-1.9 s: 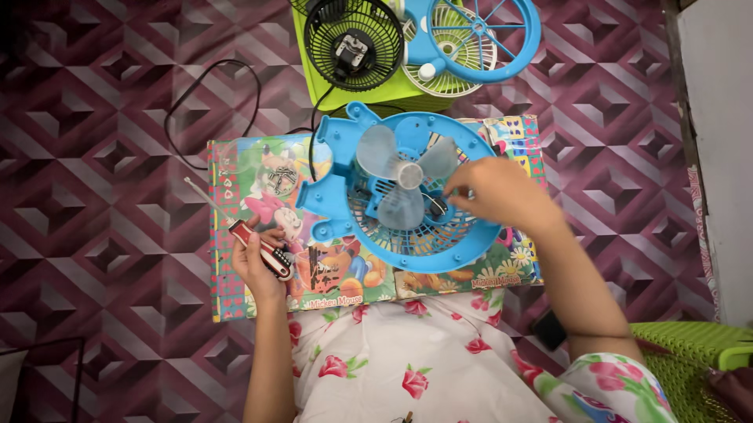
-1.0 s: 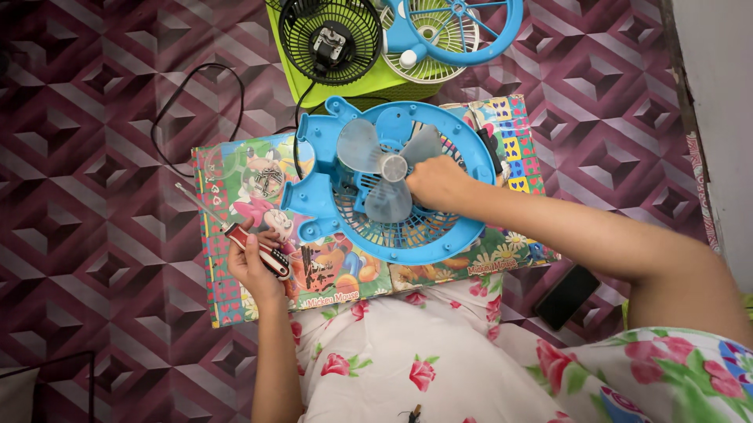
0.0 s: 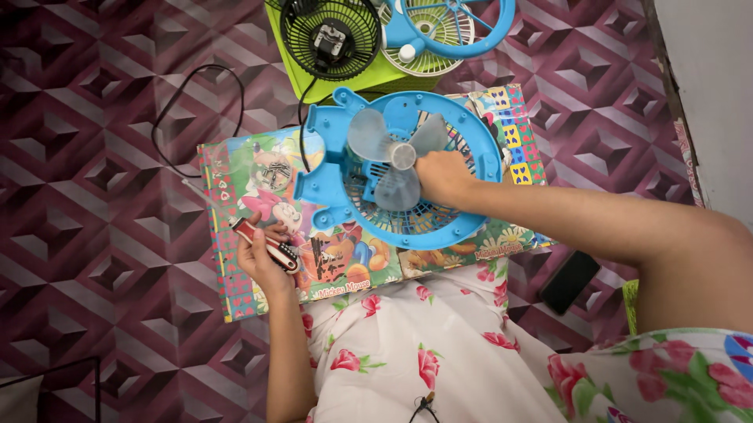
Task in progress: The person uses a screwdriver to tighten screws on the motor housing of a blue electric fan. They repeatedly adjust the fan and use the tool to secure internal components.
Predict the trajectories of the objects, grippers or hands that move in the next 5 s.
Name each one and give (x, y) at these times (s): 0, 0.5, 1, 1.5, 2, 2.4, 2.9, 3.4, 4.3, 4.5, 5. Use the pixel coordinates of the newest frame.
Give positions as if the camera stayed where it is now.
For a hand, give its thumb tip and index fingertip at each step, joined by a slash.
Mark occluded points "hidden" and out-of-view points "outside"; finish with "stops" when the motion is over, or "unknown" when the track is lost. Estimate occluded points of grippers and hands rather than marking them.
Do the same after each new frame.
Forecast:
red and white striped screwdriver: (247, 230) (246, 227) (254, 231) (258, 229) (253, 231) (286, 264) (496, 148) (543, 156) (512, 150) stops
blue fan housing with grille: (406, 176) (406, 176) (406, 176) (406, 176) (406, 176) (406, 176) (406, 176) (423, 183) (420, 184) (419, 187) (411, 185)
left hand: (258, 229)/(259, 213) (261, 228)/(262, 212) (263, 230)/(265, 213) (268, 227)/(270, 212) (265, 233)/(262, 216) (301, 275)/(298, 238) (388, 206)/(375, 167) (358, 209)/(346, 181) (351, 203)/(337, 176) (342, 205)/(329, 180) (334, 205)/(317, 178)
right hand: (419, 185)/(427, 180) (426, 184)/(426, 185) (432, 136)/(437, 140) (285, 172)/(281, 163) (286, 174)/(273, 165) (341, 297)/(316, 243) (490, 186)/(506, 145) (533, 180)/(553, 150) (507, 177)/(527, 145) (512, 176)/(530, 143) (432, 179)/(431, 137)

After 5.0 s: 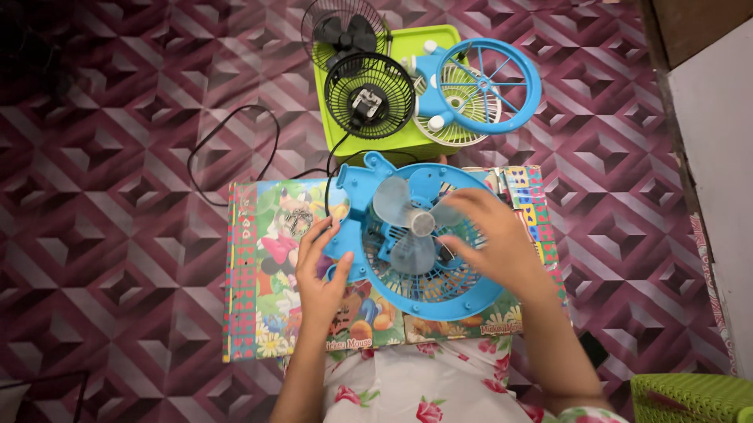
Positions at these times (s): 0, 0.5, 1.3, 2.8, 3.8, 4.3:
red and white striped screwdriver: (521, 231) (512, 251) stops
translucent fan blades on blue motor mount: (422, 223) (414, 223) (420, 230) (427, 199) (415, 208) (421, 201)
right hand: (445, 242)/(448, 204) (448, 245)/(407, 222) (403, 236)/(383, 224) (410, 215)/(398, 207) (410, 216)/(370, 232) (444, 214)/(409, 200)

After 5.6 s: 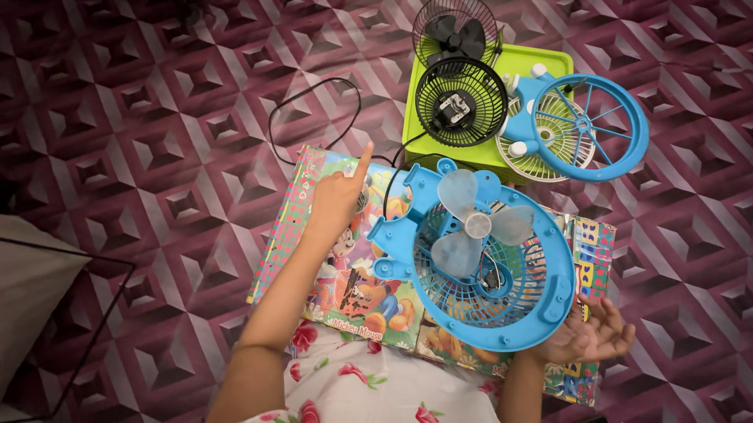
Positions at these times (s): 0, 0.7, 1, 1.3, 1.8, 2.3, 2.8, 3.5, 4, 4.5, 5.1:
left hand: (350, 190)/(369, 145) (345, 192)/(365, 147) (352, 191)/(365, 148) (348, 196)/(368, 153) (345, 191)/(373, 154) (350, 189)/(375, 153) (348, 189)/(383, 156) (349, 187)/(382, 160) (348, 197)/(372, 153) (358, 224)/(356, 169) (449, 261)/(454, 228)
right hand: (587, 332)/(632, 323) (590, 329)/(636, 318) (590, 330)/(624, 313) (585, 330)/(625, 315) (580, 329)/(619, 311) (581, 330)/(617, 310) (576, 327)/(614, 308) (577, 325)/(614, 305) (577, 323)/(613, 303) (578, 318)/(613, 299) (589, 336)/(620, 333)

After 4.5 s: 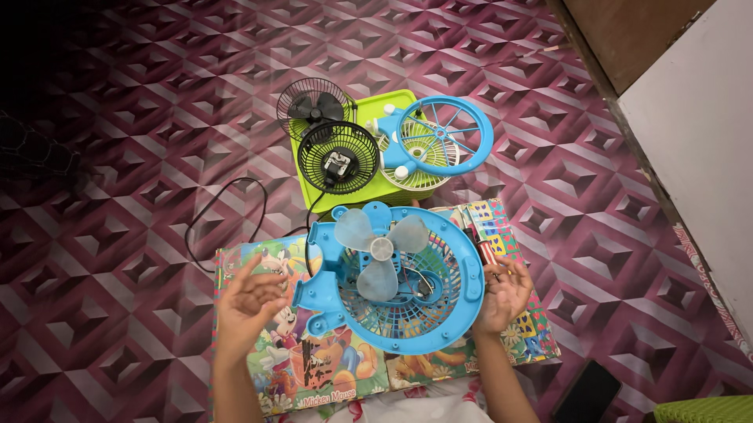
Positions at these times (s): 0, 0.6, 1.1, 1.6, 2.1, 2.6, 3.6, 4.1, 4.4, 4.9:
blue fan housing with grille: (397, 280) (397, 280) (397, 280) (397, 280) (397, 280) (397, 280) (397, 280) (401, 274) (389, 276) (364, 287)
translucent fan blades on blue motor mount: (381, 248) (381, 248) (381, 248) (381, 248) (381, 248) (381, 248) (381, 248) (381, 248) (378, 242) (355, 248)
left hand: (282, 303)/(259, 255) (368, 296)/(358, 266) (406, 312)/(395, 275) (409, 324)/(405, 289) (406, 320)/(401, 288) (404, 319)/(400, 294) (399, 316)/(395, 289) (392, 314)/(391, 290) (375, 312)/(374, 287) (351, 304)/(353, 292)
right hand: (502, 292)/(518, 262) (505, 302)/(521, 286) (410, 317)/(419, 310) (417, 314)/(421, 308) (408, 328)/(417, 311) (413, 317)/(418, 307) (425, 310)/(430, 293) (460, 265)/(473, 246) (446, 273)/(455, 256) (451, 281)/(462, 260)

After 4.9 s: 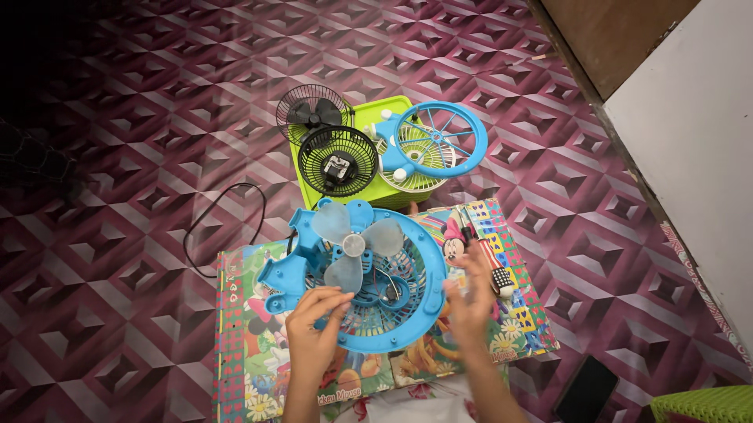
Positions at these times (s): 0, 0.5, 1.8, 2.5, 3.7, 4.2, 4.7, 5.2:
red and white striped screwdriver: (488, 253) (486, 256) (435, 289) (432, 299) (428, 310) (429, 315) (422, 307) (441, 301)
small metal screw: hidden hidden (338, 247) (358, 262) (353, 282) (352, 295) (345, 290) hidden
left hand: (346, 305)/(347, 293) (340, 297)/(339, 288) (332, 249)/(323, 221) (351, 263)/(344, 232) (348, 286)/(341, 260) (348, 298)/(340, 270) (344, 294)/(339, 269) (364, 307)/(367, 277)
right hand: (444, 281)/(455, 261) (475, 280)/(483, 260) (460, 312)/(483, 283) (466, 321)/(487, 285) (462, 334)/(472, 310) (465, 335)/(474, 312) (470, 321)/(467, 292) (492, 301)/(505, 279)

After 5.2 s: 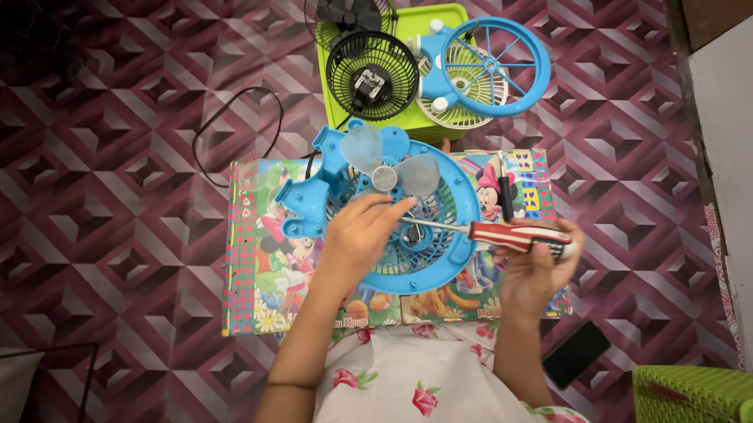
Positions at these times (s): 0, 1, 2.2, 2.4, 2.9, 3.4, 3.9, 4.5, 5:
red and white striped screwdriver: (485, 233) (508, 240) (509, 235) (511, 233) (490, 233) (480, 229) stops
left hand: (400, 226)/(411, 196) (402, 290)/(405, 257) (412, 278)/(402, 236) (419, 277)/(405, 243) (418, 279)/(408, 250) (413, 272)/(410, 241) (413, 272)/(413, 239) (411, 266)/(407, 256) (410, 268)/(403, 244)
right hand: (543, 243)/(562, 221) (560, 233)/(588, 215) (545, 236)/(530, 224) (546, 233)/(531, 220) (526, 229)/(511, 216) (508, 225)/(491, 214) stops

